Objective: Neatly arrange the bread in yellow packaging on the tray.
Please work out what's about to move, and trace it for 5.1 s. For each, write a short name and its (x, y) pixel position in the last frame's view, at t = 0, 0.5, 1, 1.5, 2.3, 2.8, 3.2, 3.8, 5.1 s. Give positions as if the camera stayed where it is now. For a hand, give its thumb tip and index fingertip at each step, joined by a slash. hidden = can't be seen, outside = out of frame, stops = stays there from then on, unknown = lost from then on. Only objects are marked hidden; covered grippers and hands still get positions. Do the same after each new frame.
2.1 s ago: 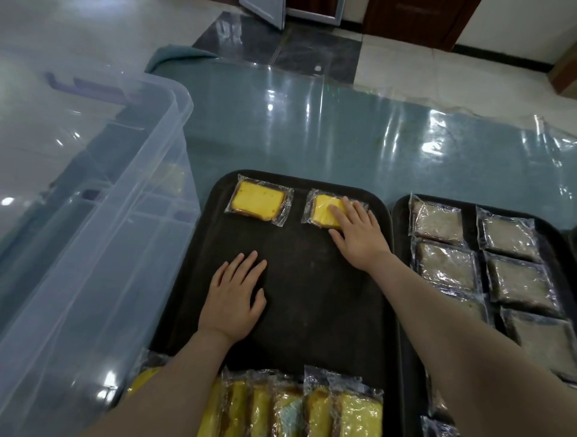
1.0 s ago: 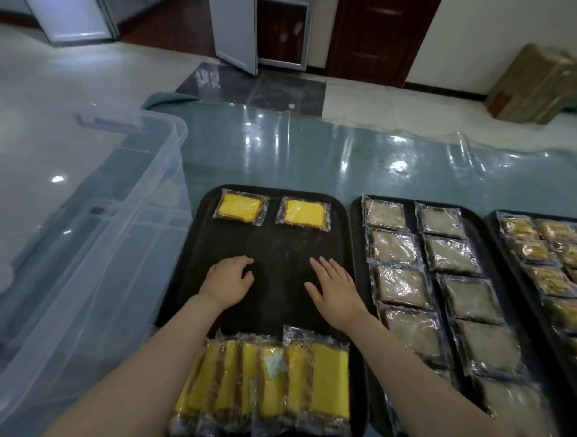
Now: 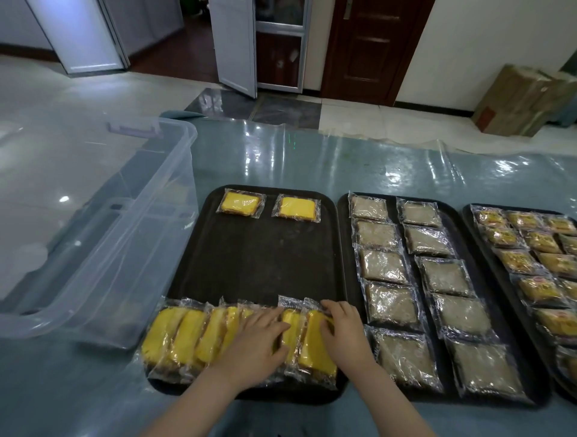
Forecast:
yellow bread slice in clear wrapper: (316, 343) (313, 341) (300, 313) (267, 291) (249, 258) (238, 238) (232, 229) stops
yellow bread slice in clear wrapper: (291, 334) (291, 334) (291, 334) (291, 334) (291, 334) (291, 334) (291, 334) (291, 334) (311, 349)
left hand: (290, 342)/(292, 317) (292, 350)/(294, 332) (270, 325)/(269, 310) (234, 293)/(237, 281) (220, 276)/(216, 263) (221, 277)/(213, 260) (221, 278)/(212, 258) (224, 282)/(214, 265) (266, 337)/(272, 317)
right hand: (322, 321)/(321, 303) (330, 316)/(330, 316) (326, 306)/(324, 309) (289, 299)/(296, 287) (267, 260)/(274, 252) (258, 241)/(264, 236) (253, 234)/(256, 228) (257, 238)/(259, 233) (317, 309)/(314, 306)

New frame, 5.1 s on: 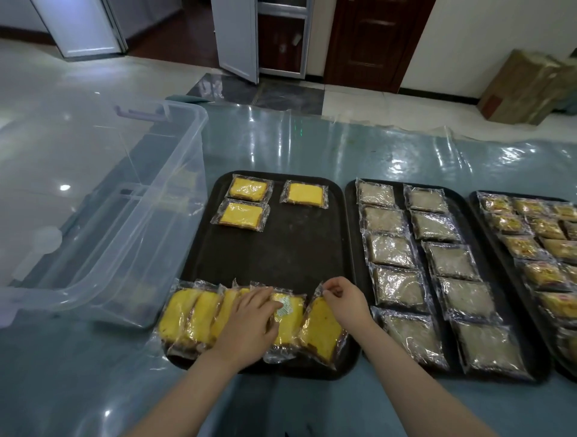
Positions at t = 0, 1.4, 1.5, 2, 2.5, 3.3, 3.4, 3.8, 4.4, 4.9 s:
yellow bread slice in clear wrapper: (322, 328) (298, 288) (295, 287) (292, 264) (301, 236) (300, 222) stops
left hand: (279, 317)/(285, 298) (272, 276)/(279, 285) (268, 268)/(275, 281) (265, 249)/(274, 254) (271, 260)/(263, 249) (275, 264)/(265, 248) (275, 264)/(265, 248) (275, 264)/(265, 248) (265, 262)/(258, 253) (264, 285)/(266, 278)
right hand: (327, 291)/(325, 288) (324, 290)/(318, 290) (316, 292)/(311, 291) (309, 279)/(305, 279) (314, 244)/(314, 244) (317, 227)/(319, 229) (317, 226)/(322, 229) (319, 223)/(330, 221) (313, 257)/(317, 250) (314, 304)/(313, 296)

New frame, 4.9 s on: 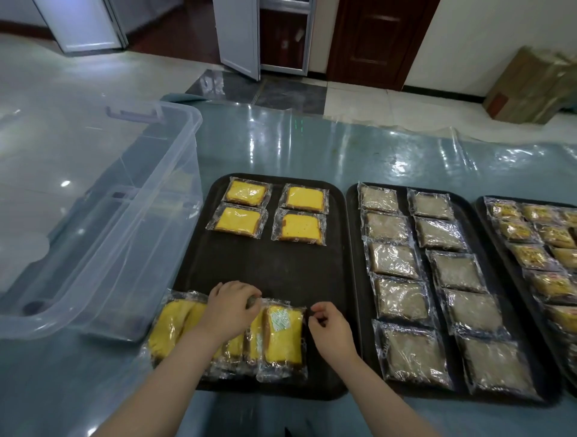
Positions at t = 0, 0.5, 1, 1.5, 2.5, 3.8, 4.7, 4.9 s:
yellow bread slice in clear wrapper: (283, 335) (282, 341) (290, 339) (293, 328) (243, 295) (227, 253) stops
left hand: (260, 297)/(262, 289) (268, 315)/(272, 299) (284, 339)/(287, 315) (275, 361)/(292, 324) (214, 283)/(223, 273) (212, 293)/(216, 272) stops
right hand: (312, 317)/(311, 308) (299, 331)/(304, 343) (308, 333)/(310, 342) (310, 323)/(307, 326) (271, 304)/(267, 303) (249, 260)/(249, 260) (233, 250)/(239, 229) (235, 249)/(240, 229)

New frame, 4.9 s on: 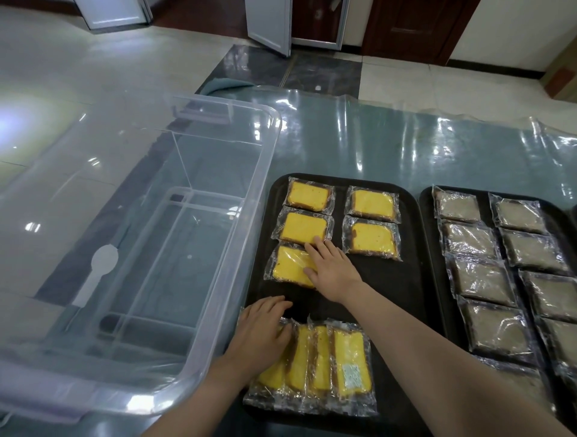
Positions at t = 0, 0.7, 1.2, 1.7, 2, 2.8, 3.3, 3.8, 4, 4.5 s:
yellow bread slice in clear wrapper: (352, 362) (352, 362) (352, 362) (376, 392) (395, 391) (423, 376) (426, 361) (409, 349) (401, 333) (383, 300)
left hand: (291, 318)/(294, 293) (312, 327)/(313, 298) (336, 353)/(337, 320) (355, 375)/(362, 345) (381, 393)/(375, 350) (398, 398)/(407, 373) (409, 367)/(405, 352) (376, 329)/(370, 323) (369, 311)/(362, 304) (358, 283)/(345, 271)
right hand: (306, 265)/(308, 240) (337, 289)/(339, 265) (360, 338)/(354, 321) (380, 352)/(379, 352) (397, 358)/(396, 359) (427, 357)/(422, 347) (457, 348)/(433, 346) (437, 342)/(431, 349) (429, 327)/(426, 331) (411, 294)/(410, 292)

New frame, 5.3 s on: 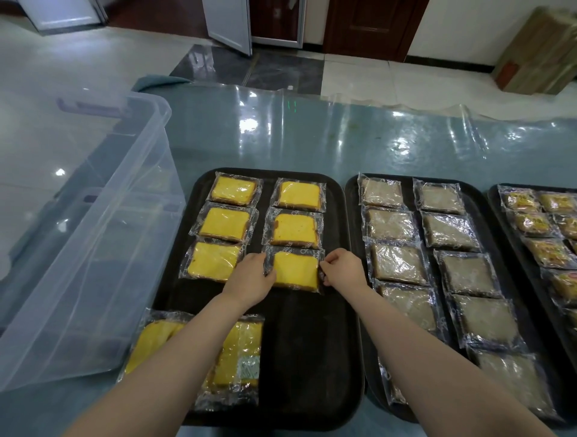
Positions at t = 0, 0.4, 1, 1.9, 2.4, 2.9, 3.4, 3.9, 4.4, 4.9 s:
yellow bread slice in clear wrapper: (239, 354) (239, 354) (239, 354) (253, 391) (262, 393) (286, 372) (284, 369) (287, 363) (289, 340) (289, 319)
left hand: (275, 266)/(263, 248) (274, 274)/(263, 251) (247, 314)/(250, 296) (243, 334)/(251, 325) (242, 343)/(247, 337) (298, 384)/(290, 340) (291, 378)/(291, 376) (251, 344)/(253, 348) (266, 339)/(261, 314) (274, 343)/(270, 304)
right hand: (323, 261)/(325, 261) (331, 270)/(328, 264) (320, 321)/(315, 312) (289, 366)/(287, 352) (291, 373)/(289, 375) (307, 365)/(308, 360) (306, 362)/(300, 351) (312, 358)/(310, 346) (318, 344)/(320, 347) (315, 322)/(316, 323)

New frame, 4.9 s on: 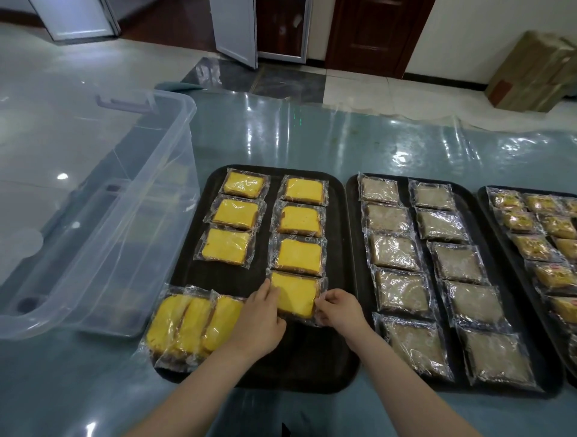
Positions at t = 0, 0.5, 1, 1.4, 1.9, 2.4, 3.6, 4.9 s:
yellow bread slice in clear wrapper: (224, 323) (224, 323) (224, 323) (224, 323) (224, 323) (214, 338) (263, 350) (289, 353)
left hand: (281, 315)/(278, 282) (282, 317)/(280, 280) (279, 312)/(277, 276) (251, 304)/(249, 272) (224, 312)/(229, 282) (219, 322)/(226, 293) (245, 323)/(243, 331) (254, 347)/(252, 350)
right hand: (318, 300)/(319, 302) (318, 295)/(326, 296) (315, 300)/(323, 290) (296, 311)/(297, 300) (254, 342)/(256, 336) (235, 349)/(246, 338) (293, 342)/(295, 342) (329, 336)/(326, 334)

